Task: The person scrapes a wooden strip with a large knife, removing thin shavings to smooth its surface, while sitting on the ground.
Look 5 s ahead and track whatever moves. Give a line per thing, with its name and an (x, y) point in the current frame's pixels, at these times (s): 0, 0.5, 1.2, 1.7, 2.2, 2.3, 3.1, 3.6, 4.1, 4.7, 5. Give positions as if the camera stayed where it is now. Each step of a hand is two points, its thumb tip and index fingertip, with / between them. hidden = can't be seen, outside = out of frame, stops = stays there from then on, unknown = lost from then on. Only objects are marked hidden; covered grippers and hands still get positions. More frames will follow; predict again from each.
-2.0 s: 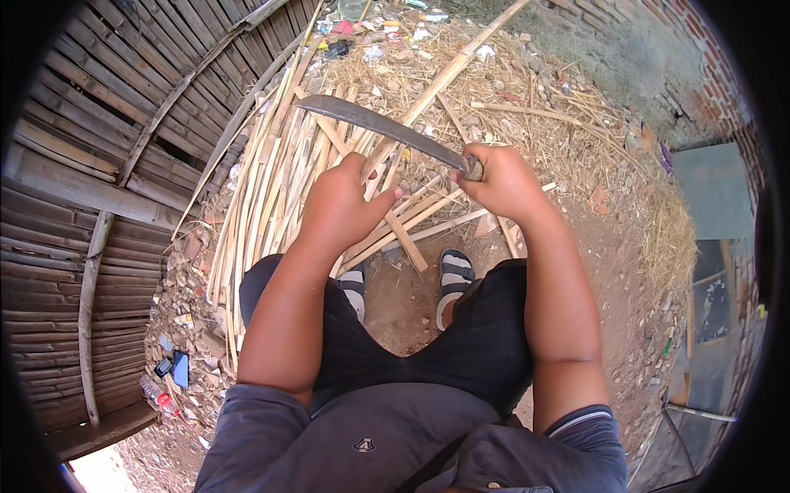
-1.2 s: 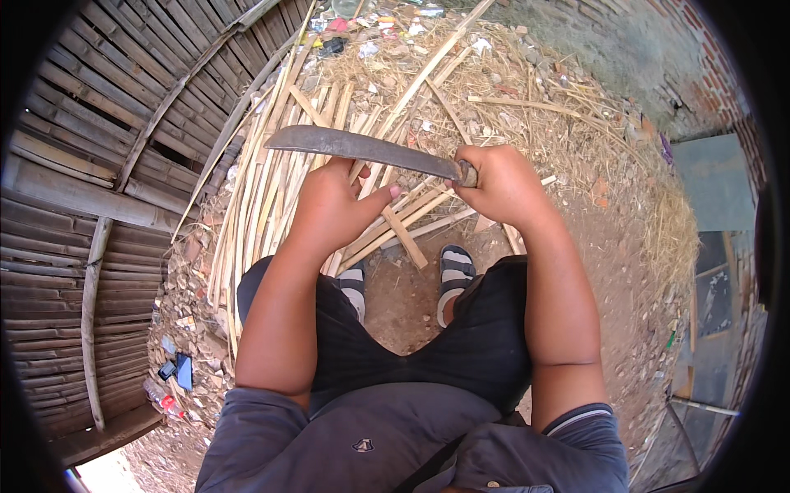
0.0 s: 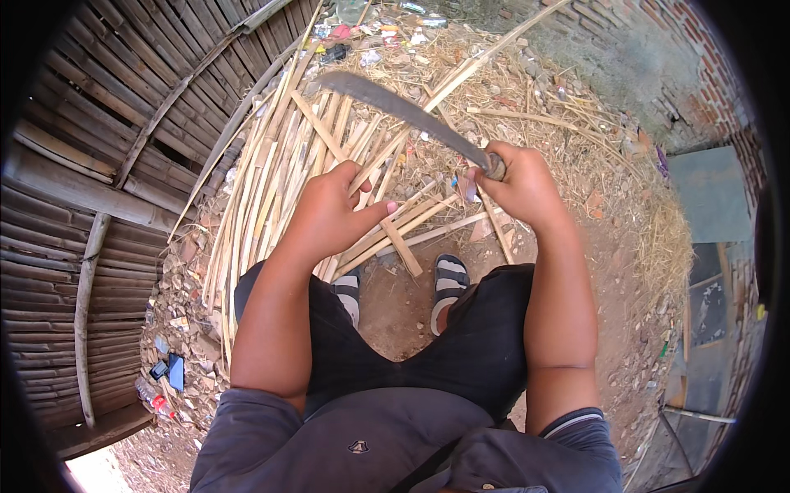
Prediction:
large steel machete: (417, 117) (398, 129) (445, 89) (394, 129) (452, 89) (385, 143) (391, 133) (370, 149) (410, 112) (372, 154) (377, 140)
long bamboo strip: (444, 92) (436, 87) (442, 83) (440, 94) (442, 88) (439, 92) (445, 93) (436, 88) (463, 95) (460, 99) (457, 92)
right hand: (470, 175)/(483, 166) (458, 181)/(473, 173) (475, 163)/(488, 157) (455, 180)/(468, 169) (474, 165)/(487, 157) (457, 182)/(471, 168) (453, 188)/(467, 171) (444, 181)/(459, 170) (460, 171)/(472, 162) (450, 179)/(464, 172) (450, 174)/(466, 165)

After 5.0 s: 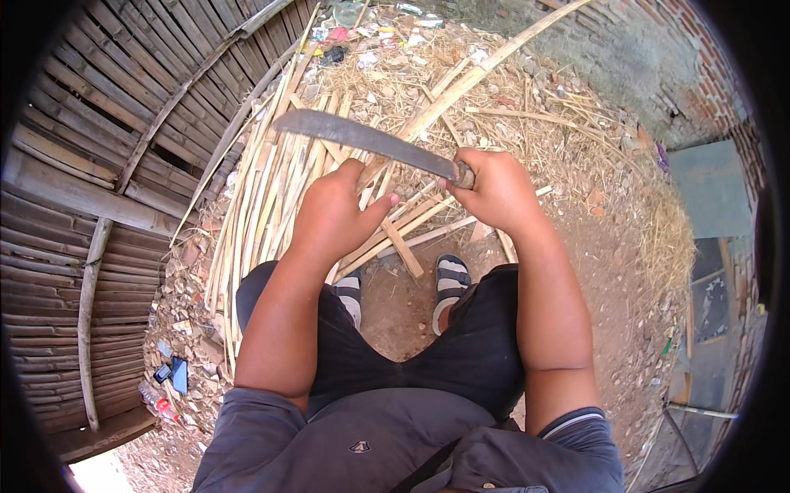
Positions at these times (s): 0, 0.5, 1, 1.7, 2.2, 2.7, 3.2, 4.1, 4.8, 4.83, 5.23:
large steel machete: (377, 142) (416, 104) (424, 102) (395, 136) (399, 131) (402, 128) (386, 144) (429, 102) (390, 144) (408, 118) (375, 163)
long bamboo strip: (454, 92) (458, 91) (464, 102) (458, 103) (453, 98) (450, 100) (446, 101) (461, 106) (458, 111) (456, 110) (449, 104)
left hand: (392, 201)/(359, 183) (389, 201)/(358, 180) (397, 210)/(367, 191) (389, 211)/(361, 192) (392, 218)/(371, 201) (403, 226)/(388, 199) (404, 221)/(377, 205) (403, 224)/(377, 206) (384, 222)/(356, 209) (382, 224)/(353, 210) (386, 219)/(361, 201)
right hand: (449, 174)/(465, 165) (460, 171)/(471, 164) (465, 168)/(478, 161) (454, 182)/(466, 170) (458, 185)/(473, 171) (464, 183)/(475, 170) (454, 191)/(463, 175) (472, 171)/(486, 164) (458, 179)/(470, 169) (465, 172)/(476, 164) (447, 194)/(457, 176)

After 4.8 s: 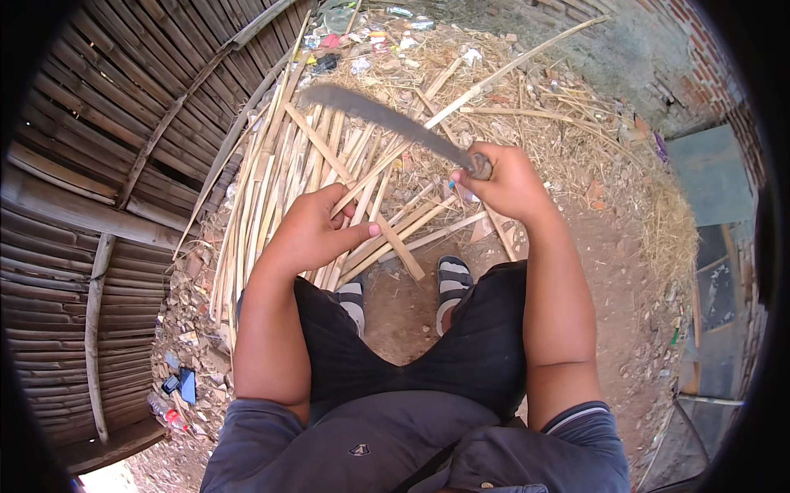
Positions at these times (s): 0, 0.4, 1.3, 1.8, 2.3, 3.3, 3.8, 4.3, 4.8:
large steel machete: (400, 123) (369, 170) (434, 99) (381, 150) (361, 173) (438, 101) (420, 102) (431, 107) (408, 123)
long bamboo strip: (446, 113) (438, 108) (440, 91) (440, 92) (440, 97) (444, 107) (440, 99) (446, 108) (448, 107)
left hand: (377, 230)/(349, 218) (381, 225)/(356, 208) (372, 201)/(341, 185) (373, 197)/(343, 177) (383, 201)/(358, 175) (388, 211)/(360, 194) stops
right hand: (459, 175)/(470, 166) (442, 197)/(451, 179) (463, 171)/(481, 161) (449, 193)/(465, 181) (442, 201)/(448, 182) (466, 163)/(482, 153) (455, 171)/(474, 164) (457, 168)/(473, 161) (451, 184)/(466, 171)

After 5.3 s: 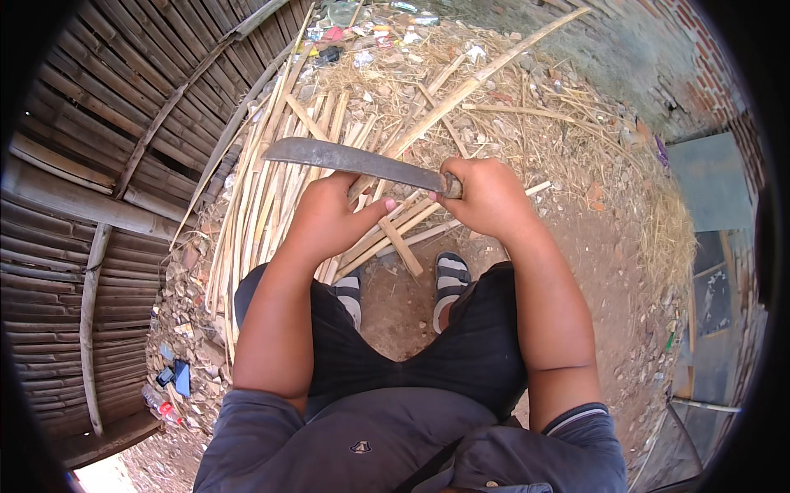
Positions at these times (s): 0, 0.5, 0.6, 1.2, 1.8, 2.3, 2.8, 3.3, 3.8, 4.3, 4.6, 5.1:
large steel machete: (365, 163) (368, 164) (366, 164) (440, 93) (471, 75) (478, 71) (496, 71) (401, 135) (373, 167) (379, 156) (492, 74) (412, 122)
long bamboo strip: (452, 102) (454, 107) (454, 108) (451, 99) (461, 106) (463, 97) (464, 83) (458, 77) (444, 81) (454, 87) (461, 85) (460, 82)
right hand: (440, 194)/(453, 178) (443, 192)/(455, 177) (445, 189)/(456, 176) (470, 162)/(484, 153) (485, 157)/(498, 152) (487, 155)/(500, 152) (495, 145)/(510, 144) (457, 178)/(476, 167) (447, 193)/(462, 177) (452, 187)/(466, 174) (496, 145)/(510, 143) (463, 172)/(473, 163)

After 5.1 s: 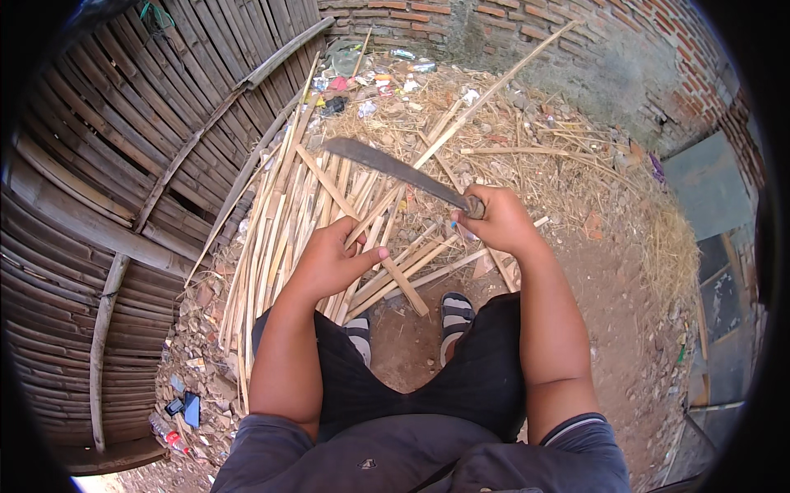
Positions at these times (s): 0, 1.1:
large steel machete: (407, 174) (378, 203)
left hand: (382, 254)/(360, 244) (380, 247)/(356, 228)

